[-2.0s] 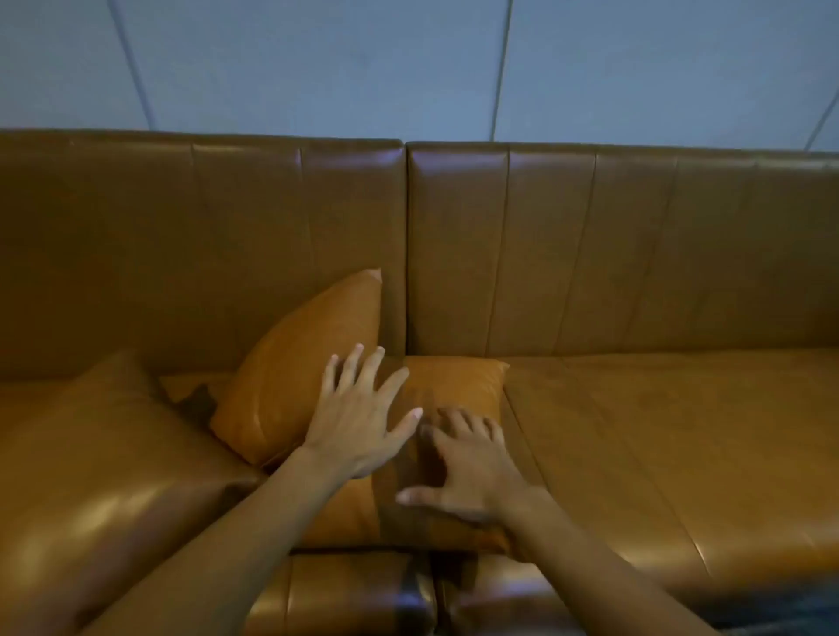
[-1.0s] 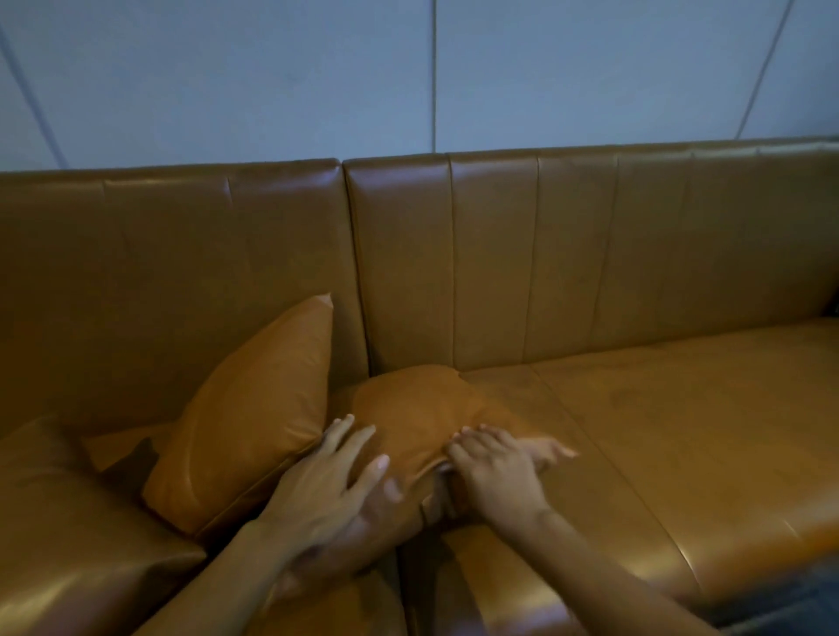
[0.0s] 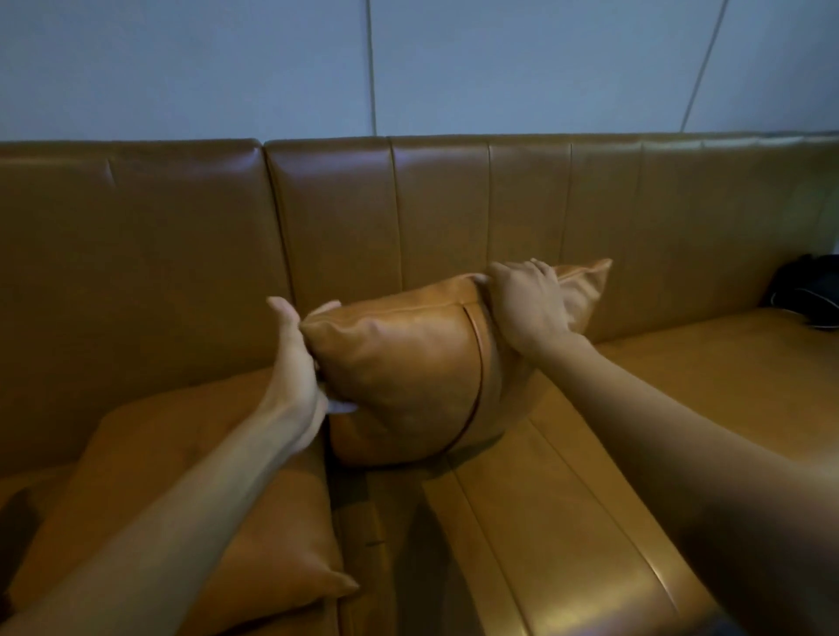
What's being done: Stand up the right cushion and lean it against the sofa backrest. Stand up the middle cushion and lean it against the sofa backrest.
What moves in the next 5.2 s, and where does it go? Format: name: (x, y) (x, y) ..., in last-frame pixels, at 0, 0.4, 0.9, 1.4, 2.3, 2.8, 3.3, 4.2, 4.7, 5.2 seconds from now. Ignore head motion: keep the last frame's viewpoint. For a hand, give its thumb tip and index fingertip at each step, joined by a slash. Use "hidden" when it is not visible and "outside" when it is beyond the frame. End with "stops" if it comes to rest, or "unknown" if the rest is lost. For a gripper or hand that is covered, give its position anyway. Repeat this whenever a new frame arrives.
tan leather cushion: (439, 367) (411, 340) (403, 336) (407, 330) (436, 318) stops
tan leather cushion: (197, 505) (197, 505) (197, 505) (197, 505) (197, 505) (197, 505) (197, 505) (241, 498) (230, 492) (219, 353)
left hand: (272, 304)/(342, 304) (375, 322)/(306, 295) (397, 416)/(324, 357) (403, 434)/(340, 376) (404, 419)/(370, 384) (409, 430)/(369, 380) (323, 429)/(297, 369) (142, 464)/(83, 462) (127, 464)/(94, 474) (155, 397)/(83, 358)
right hand: (480, 271)/(488, 296) (431, 291)/(441, 255) (418, 402)/(469, 356) (420, 416)/(475, 372) (449, 402)/(489, 370) (443, 415)/(485, 382) (368, 464)/(412, 413) (243, 427)/(303, 398) (233, 427)/(301, 418) (272, 355)/(309, 327)

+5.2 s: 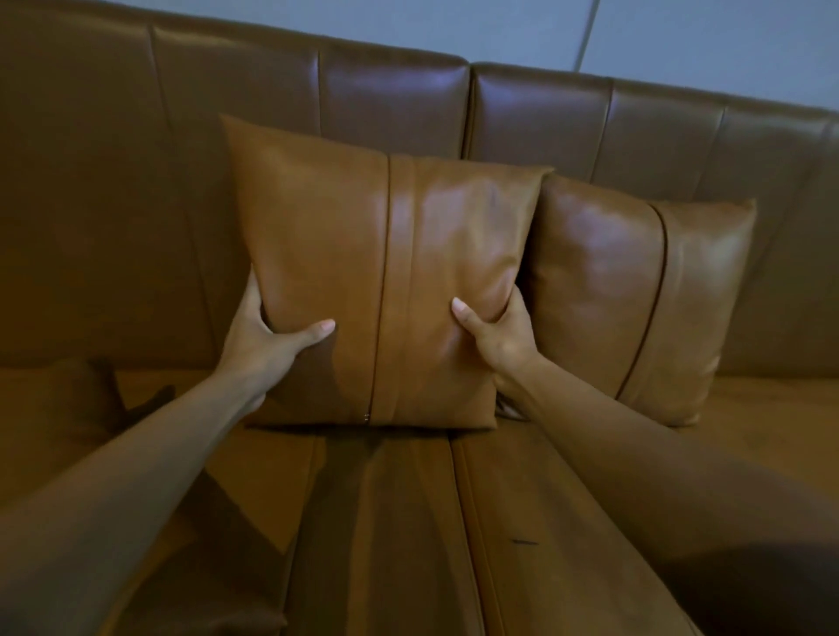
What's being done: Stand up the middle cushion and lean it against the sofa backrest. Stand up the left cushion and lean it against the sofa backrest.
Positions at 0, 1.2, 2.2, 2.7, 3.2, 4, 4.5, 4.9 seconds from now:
tan leather cushion: (383, 288) (367, 297) stops
olive-brown leather cushion: (92, 498) (92, 498) (92, 498) outside outside outside outside outside
left hand: (335, 317)/(265, 261) (216, 330)/(135, 254) outside outside outside unknown
right hand: (452, 300)/(486, 280) (302, 269)/(385, 209) outside outside/(16, 473) outside/(115, 496) outside/(139, 346) outside/(46, 356) outside

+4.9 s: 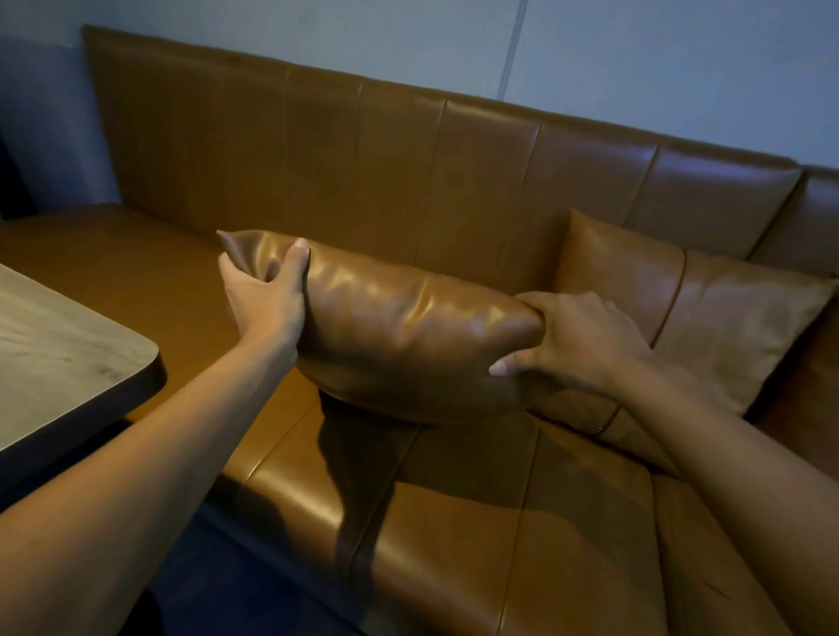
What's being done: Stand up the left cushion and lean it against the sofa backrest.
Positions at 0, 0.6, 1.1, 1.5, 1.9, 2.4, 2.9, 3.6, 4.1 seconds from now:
olive-brown leather cushion: (406, 330) (413, 319) (416, 291) (417, 275) (411, 265) (433, 240) (463, 299) (444, 283) (448, 278)
left hand: (301, 240)/(221, 249) (324, 263)/(250, 257) (368, 305)/(298, 272) (377, 348)/(315, 310) (378, 342)/(326, 309) (431, 299)/(422, 326) (470, 353)/(456, 371) (439, 370)/(387, 332) (455, 376)/(411, 328)
right hand: (486, 365)/(502, 305) (526, 324)/(580, 278) (487, 313)/(540, 289) (448, 370)/(513, 329) (455, 350)/(515, 312) (464, 214)/(485, 145) (488, 278)/(516, 211) (465, 371)/(514, 339) (481, 363)/(529, 331)

